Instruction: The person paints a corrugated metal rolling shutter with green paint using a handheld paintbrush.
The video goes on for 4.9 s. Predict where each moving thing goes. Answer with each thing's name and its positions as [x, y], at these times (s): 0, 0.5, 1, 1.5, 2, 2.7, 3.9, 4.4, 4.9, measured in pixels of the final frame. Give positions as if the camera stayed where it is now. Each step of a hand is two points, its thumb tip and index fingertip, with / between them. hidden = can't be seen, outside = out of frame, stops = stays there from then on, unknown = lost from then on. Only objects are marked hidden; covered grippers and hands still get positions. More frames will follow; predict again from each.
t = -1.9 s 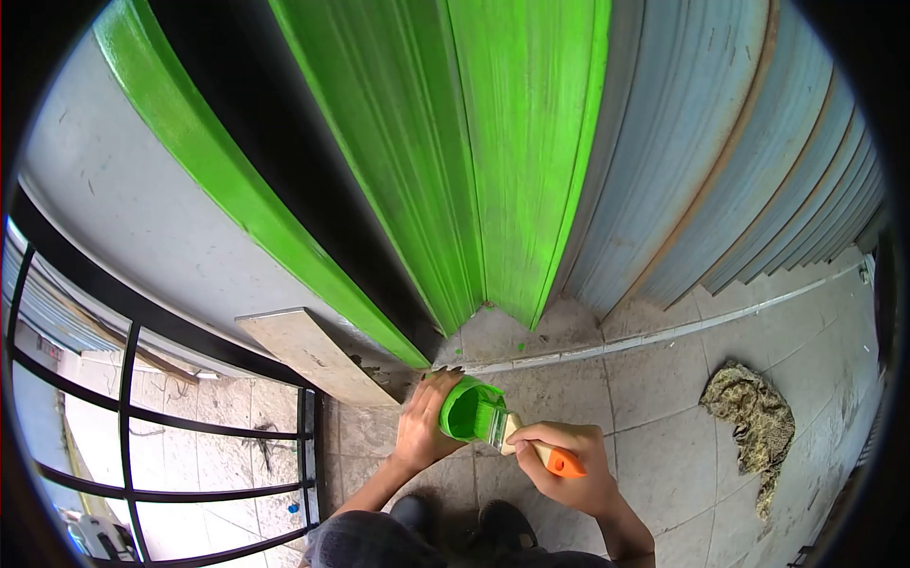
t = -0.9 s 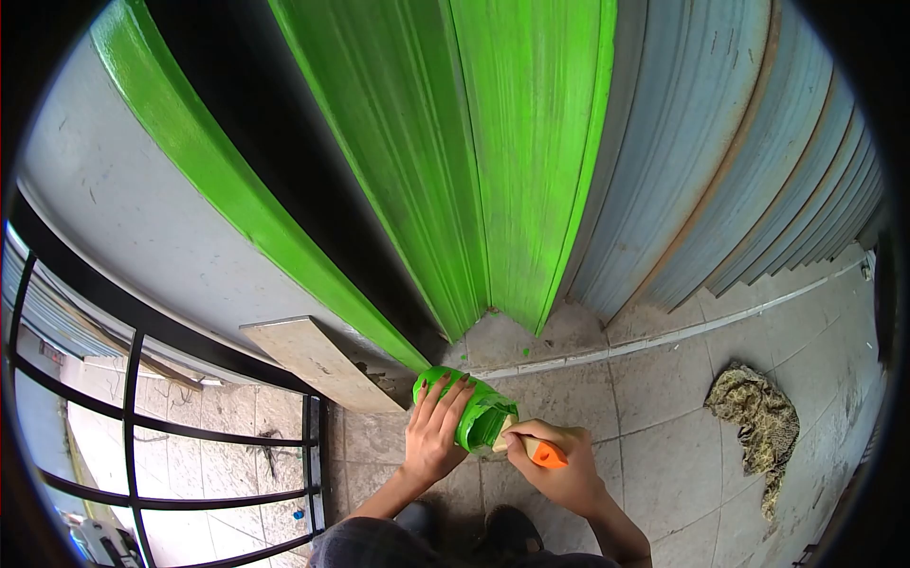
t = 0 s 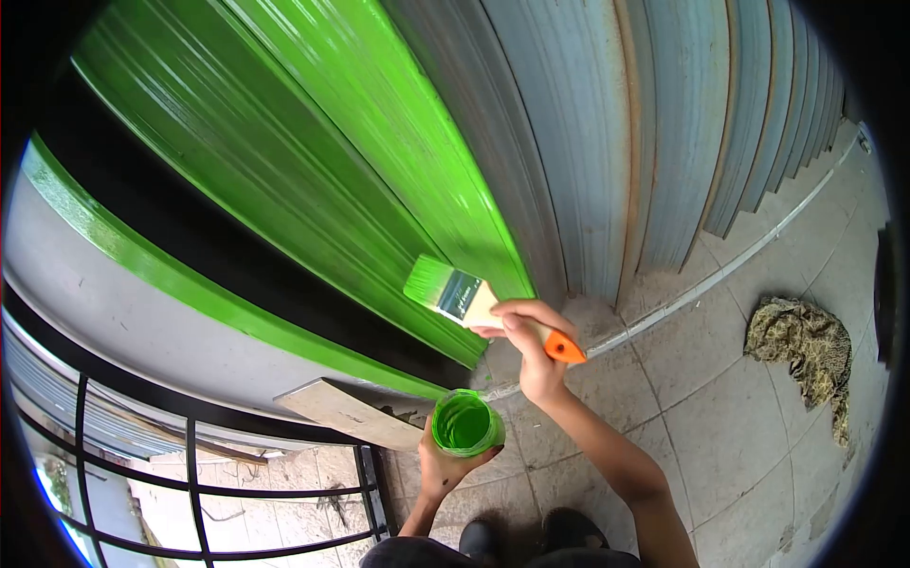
paintbrush with orange-tipped handle: [491, 308] [466, 272] [494, 319] [497, 325] [477, 301] [476, 334] [485, 336] [500, 301] [453, 266]
right hand: [506, 315]/[492, 311] [469, 267]/[456, 265] [500, 313]/[490, 310] [499, 322]/[492, 320] [473, 305]/[472, 300] [483, 351]/[474, 345] [492, 349]/[485, 344] [505, 296]/[495, 293] [469, 266]/[454, 260]

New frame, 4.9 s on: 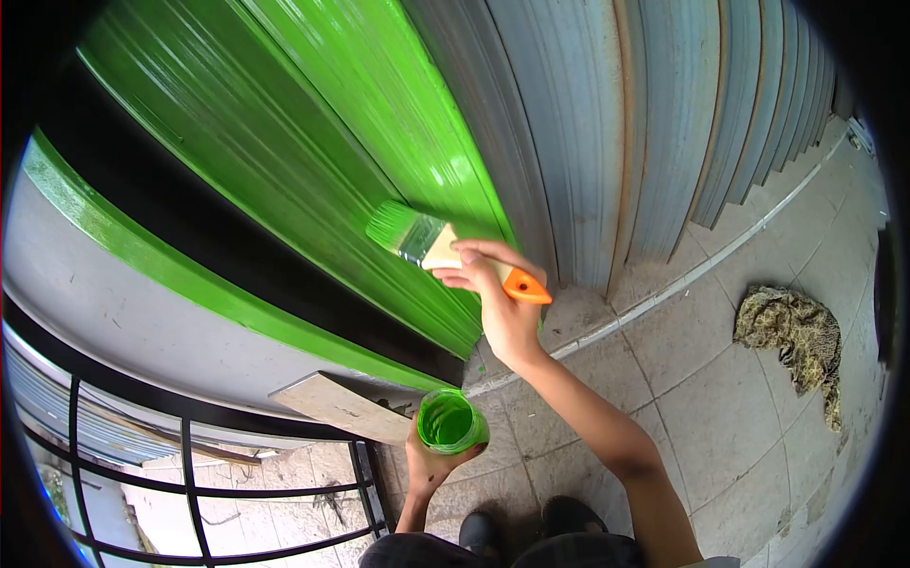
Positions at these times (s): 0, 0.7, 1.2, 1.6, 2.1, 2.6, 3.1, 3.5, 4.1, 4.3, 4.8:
paintbrush with orange-tipped handle: [454, 253] [427, 257] [514, 397] [466, 452] [467, 439] [463, 441] [468, 435] [452, 431] [455, 438] [452, 440] [483, 428]
left hand: [482, 443]/[447, 405] [477, 443]/[443, 406] [482, 448]/[438, 401] [468, 437]/[438, 401] [454, 437]/[432, 401] [455, 435]/[436, 402] [461, 432]/[424, 401] [468, 431]/[425, 399] [464, 432]/[424, 399] [465, 432]/[423, 399] [476, 437]/[426, 397]
right hand: [470, 252]/[455, 247] [436, 257]/[424, 254] [524, 401]/[517, 393] [471, 466]/[460, 455] [472, 445]/[460, 431] [462, 444]/[457, 436] [454, 445]/[467, 430] [436, 437]/[459, 426] [434, 447]/[455, 433] [434, 444]/[452, 434] [478, 435]/[480, 427]

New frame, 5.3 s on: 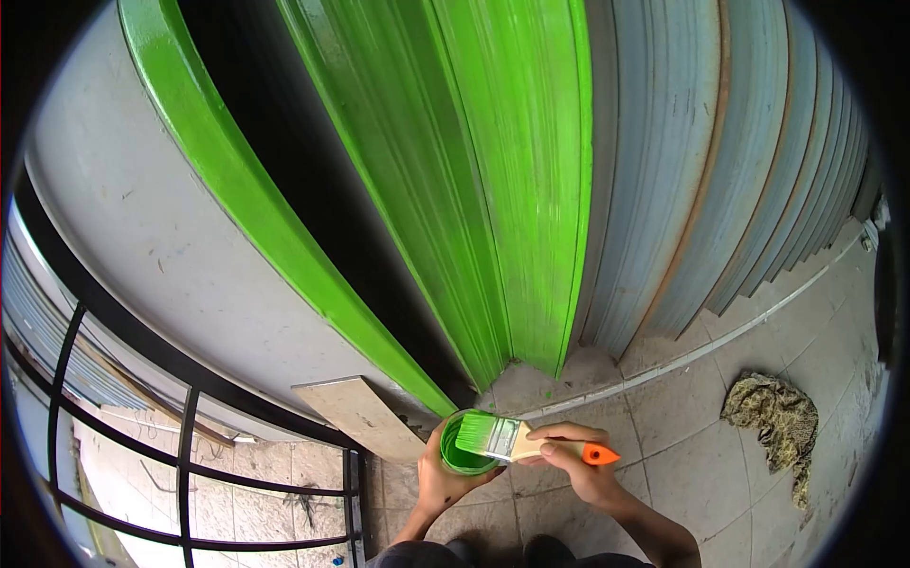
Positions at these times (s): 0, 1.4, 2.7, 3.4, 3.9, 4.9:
jar of green paint: [471, 443] [440, 438] [450, 446] stops
paintbrush with orange-tipped handle: [532, 443] [521, 234] [535, 235] [523, 318] [558, 273] [541, 341]
left hand: [500, 467]/[459, 417] [472, 472]/[441, 413] [477, 478]/[448, 423] [479, 481]/[450, 427] stops
right hand: [542, 443]/[529, 440] [523, 227]/[505, 230] [535, 234]/[522, 231] [523, 322]/[516, 319] [560, 273]/[550, 269] [539, 336]/[533, 334]

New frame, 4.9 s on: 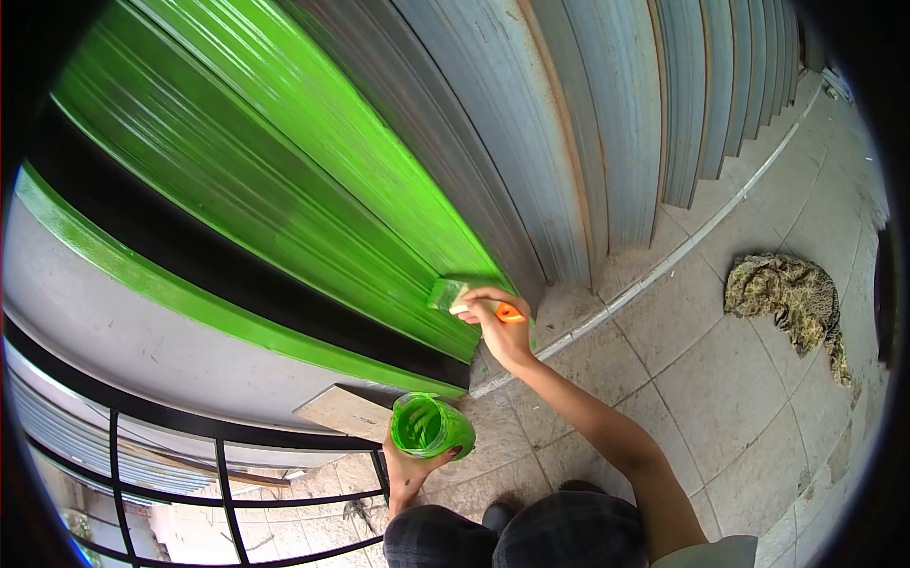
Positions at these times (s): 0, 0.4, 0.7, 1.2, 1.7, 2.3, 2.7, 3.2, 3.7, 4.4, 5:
jar of green paint: [429, 426] [430, 426] [430, 427] [422, 428] [420, 425] [412, 474] [400, 474] [422, 459] [395, 476] [412, 479] [416, 484]
paintbrush with orange-tipped handle: [472, 302] [472, 309] [445, 272] [476, 318] [404, 259] [410, 362] [402, 438] [404, 487] [394, 485] [420, 476] [421, 488]
right hand: [469, 298]/[462, 299] [475, 308]/[468, 307] [438, 266]/[430, 267] [469, 308]/[462, 311] [408, 257]/[400, 257] [425, 351]/[414, 343] [413, 435]/[405, 431] [408, 496]/[404, 490] [391, 490]/[387, 484] [416, 475]/[417, 475] [419, 492]/[416, 490]

